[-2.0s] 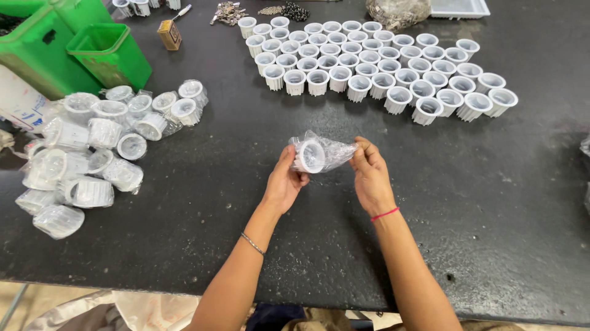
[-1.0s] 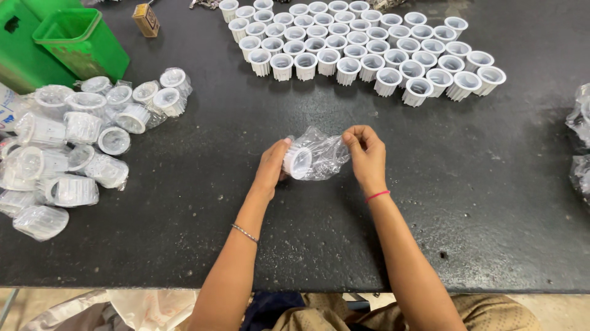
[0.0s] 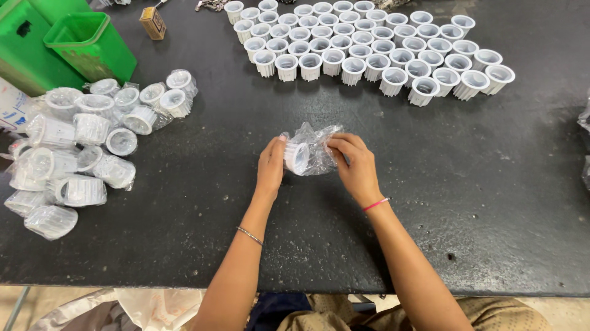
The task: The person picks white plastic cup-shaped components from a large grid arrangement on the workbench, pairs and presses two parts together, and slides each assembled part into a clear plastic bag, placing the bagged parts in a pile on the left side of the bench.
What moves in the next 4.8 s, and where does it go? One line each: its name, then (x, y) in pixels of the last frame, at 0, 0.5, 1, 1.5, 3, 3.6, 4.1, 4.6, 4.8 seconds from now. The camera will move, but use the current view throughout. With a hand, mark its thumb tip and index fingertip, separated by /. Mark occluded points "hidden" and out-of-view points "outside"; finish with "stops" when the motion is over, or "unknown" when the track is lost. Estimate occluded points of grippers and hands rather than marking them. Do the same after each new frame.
white ribbed plastic cup: (296, 156) (282, 150) (303, 151) (306, 152) (321, 151) (320, 149) (321, 148) (305, 150) (304, 151)
clear plastic bag: (319, 151) (309, 145) (324, 143) (326, 157) (300, 195) (300, 195) (299, 195) (301, 201) (304, 200)
left hand: (281, 138)/(291, 147) (264, 135)/(279, 148) (284, 141)/(294, 145) (289, 145)/(295, 147) (323, 166)/(316, 139) (320, 163)/(313, 137) (317, 160)/(310, 135) (283, 141)/(305, 152) (286, 141)/(306, 146)
right hand: (331, 150)/(330, 142) (326, 162)/(312, 147) (322, 155)/(320, 147) (314, 168)/(316, 157) (337, 150)/(327, 148) (337, 148)/(327, 150) (338, 146)/(327, 148) (314, 164)/(309, 154) (314, 166)/(305, 156)

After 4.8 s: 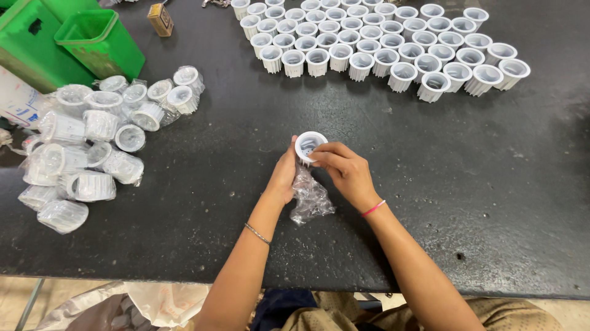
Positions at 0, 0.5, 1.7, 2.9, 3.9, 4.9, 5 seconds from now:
white ribbed plastic cup: (311, 148) (309, 150) (299, 143) (310, 147) (310, 141) (469, 107) (465, 95)
clear plastic bag: (310, 198) (308, 197) (305, 190) (309, 194) (308, 193) (302, 190) (301, 187)
left hand: (292, 138)/(312, 143) (292, 137)/(312, 144) (278, 131)/(299, 130) (291, 136)/(306, 146) (285, 131)/(303, 137) (285, 134)/(296, 135) (282, 133)/(292, 133)
right hand: (321, 163)/(312, 153) (305, 172)/(299, 152) (316, 160)/(314, 143) (324, 150)/(324, 139) (321, 158)/(327, 136) (454, 108)/(490, 101) (452, 107)/(489, 100)

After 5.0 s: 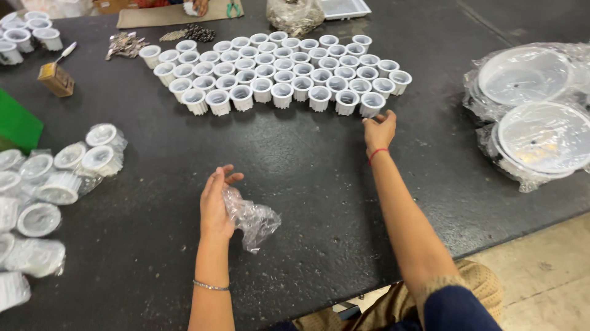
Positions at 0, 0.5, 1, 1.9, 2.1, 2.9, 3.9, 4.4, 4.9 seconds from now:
clear plastic bag: (252, 219) (244, 199) (233, 219) hidden hidden hidden hidden hidden hidden
white ribbed plastic cup: (9, 291) (9, 291) (9, 291) (9, 291) (9, 291) (9, 291) (9, 291) outside (83, 259)
clear plastic bag: (9, 291) (9, 291) (9, 291) (9, 291) (9, 291) (9, 291) (9, 291) outside (84, 255)
white cup in clear bag: outside outside outside outside outside outside outside (19, 313) (90, 296)
left hand: (219, 170)/(230, 168) (237, 170)/(216, 160) (229, 215)/(228, 202) (185, 317)/(173, 326) (203, 326)/(197, 330) (198, 314)/(197, 308) outside (19, 266)/outside (106, 250)/(76, 248)
right hand: (364, 115)/(389, 103) (290, 159)/(289, 149) (294, 154)/(290, 148) (296, 160)/(295, 163) (294, 163)/(291, 165) (303, 171)/(297, 168) (283, 164)/(280, 165) (281, 164)/(278, 163) (277, 170)/(272, 168)

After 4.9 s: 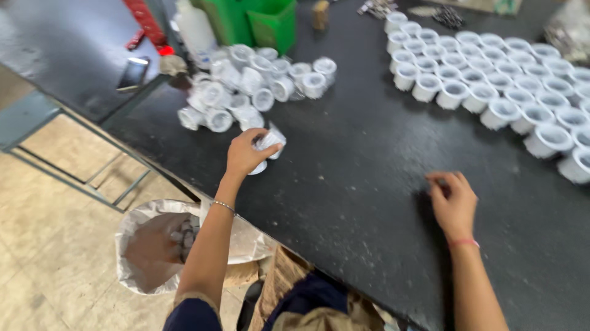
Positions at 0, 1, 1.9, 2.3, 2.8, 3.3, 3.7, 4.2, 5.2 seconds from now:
white ribbed plastic cup: (270, 142) (330, 150) (387, 188) (373, 174) (379, 176) (378, 170) (365, 162) (362, 157) (369, 172)
clear plastic bag: (272, 140) (331, 150) (390, 187) (395, 178) (404, 171) (411, 168) (401, 171) (397, 161) (404, 180)
white cup in clear bag: (257, 165) (276, 150) stops
left hand: (280, 146)/(267, 132) (320, 115)/(328, 119) (382, 150)/(392, 166) (362, 136)/(371, 147) (369, 141)/(381, 155) (366, 135)/(371, 144) (344, 132)/(359, 141) (341, 126)/(349, 133) (357, 131)/(365, 143)
right hand: (435, 182)/(431, 176) (424, 183)/(420, 178) (396, 195)/(400, 186) (418, 184)/(424, 179) (447, 176)/(454, 174) (433, 178)/(431, 178) (440, 178)/(448, 177) (403, 188)/(410, 184) (444, 176)/(456, 174)

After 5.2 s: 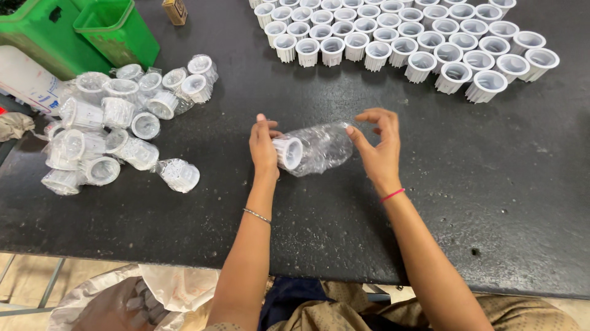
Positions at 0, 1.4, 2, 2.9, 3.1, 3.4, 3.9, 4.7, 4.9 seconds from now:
white ribbed plastic cup: (288, 153) (308, 151) (329, 130) (343, 127) (343, 126) (341, 127) (338, 128) (329, 126) (330, 127)
clear plastic bag: (322, 147) (332, 162) (303, 131) (307, 165) (321, 177) stops
left hand: (260, 118)/(275, 125) (288, 125)/(298, 128) (280, 121)/(277, 123) (297, 121)/(297, 123) (327, 136)/(324, 130) (331, 138)/(327, 128) (329, 137)/(323, 129) (321, 132)/(321, 118) (329, 139)/(321, 118)
right hand: (349, 130)/(359, 124) (317, 168)/(320, 155) (346, 135)/(344, 135) (360, 130)/(352, 131) (359, 131)/(352, 131) (358, 131)/(351, 131) (353, 133)/(347, 131) (349, 132)/(343, 125) (348, 132)/(344, 122)

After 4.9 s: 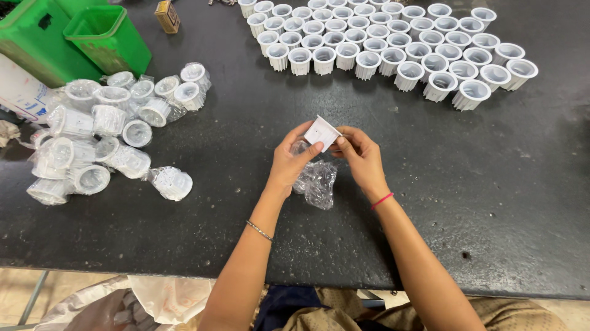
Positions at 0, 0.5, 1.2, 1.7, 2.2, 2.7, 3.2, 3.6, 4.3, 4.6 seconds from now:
white ribbed plastic cup: (323, 134) (328, 137) (325, 136) (321, 137) (327, 142) (393, 124) stops
clear plastic bag: (316, 182) (319, 187) (317, 186) (315, 185) (314, 186) (216, 195) (251, 174) (316, 177) (321, 190) (299, 175)
white cup in clear bag: (171, 183) (171, 183) (171, 183) (171, 183) (171, 183) (165, 171) (253, 131) (325, 140) (331, 150) (305, 139)
left hand: (322, 146)/(314, 125) (331, 156)/(321, 127) (328, 152)/(312, 122) (322, 154)/(313, 123) (322, 154)/(319, 121) (205, 161)/(172, 142) (232, 126)/(244, 128) (306, 125)/(320, 130) (321, 134)/(329, 142) (291, 122)/(299, 128)
right hand: (340, 139)/(336, 129) (340, 137)/(333, 130) (333, 144)/(337, 124) (321, 155)/(334, 119) (323, 159)/(329, 120) (382, 131)/(406, 112) (349, 135)/(355, 121) (338, 140)/(339, 131) (336, 154)/(335, 143) (355, 139)/(355, 131)

